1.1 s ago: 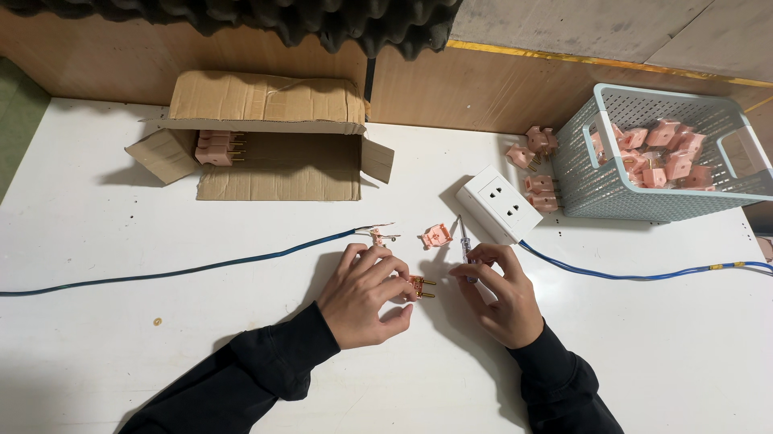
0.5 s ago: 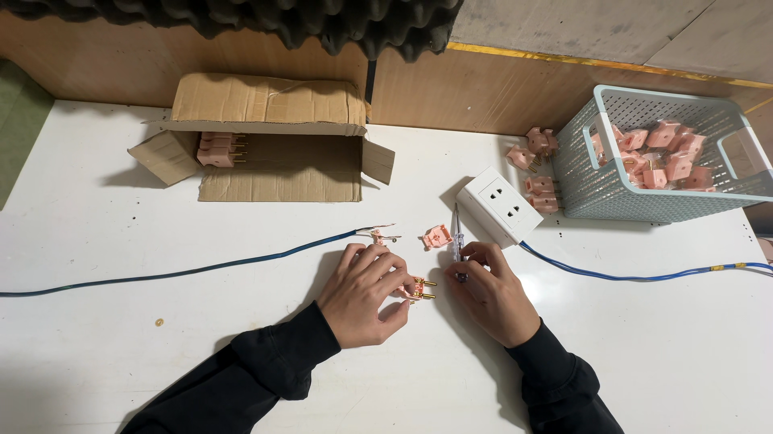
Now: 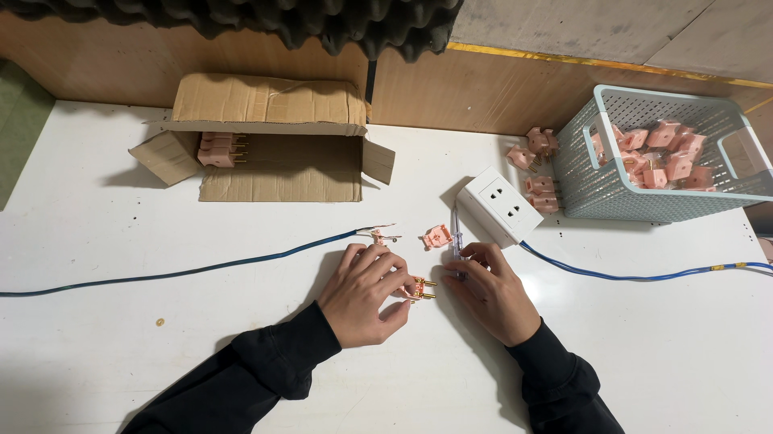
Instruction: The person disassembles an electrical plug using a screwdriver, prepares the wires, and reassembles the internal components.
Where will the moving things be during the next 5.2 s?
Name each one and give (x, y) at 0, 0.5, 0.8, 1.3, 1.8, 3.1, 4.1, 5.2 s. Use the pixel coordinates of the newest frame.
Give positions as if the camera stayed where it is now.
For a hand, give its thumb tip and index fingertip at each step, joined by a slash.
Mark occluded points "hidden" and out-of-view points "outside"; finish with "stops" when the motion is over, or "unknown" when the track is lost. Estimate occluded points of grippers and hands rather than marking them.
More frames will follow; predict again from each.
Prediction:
left hand: (403, 301)/(405, 294) (399, 296)/(405, 290) (399, 290)/(405, 287) (399, 288)/(405, 282) (398, 287)/(405, 281) (399, 290)/(407, 276) (396, 291)/(409, 272) (399, 288)/(407, 270)
right hand: (452, 282)/(451, 269) (443, 295)/(436, 287) (416, 307)/(410, 295) (440, 296)/(430, 291) (426, 301)/(429, 292) (442, 299)/(440, 292) (420, 283)/(426, 281) (425, 280)/(428, 277)

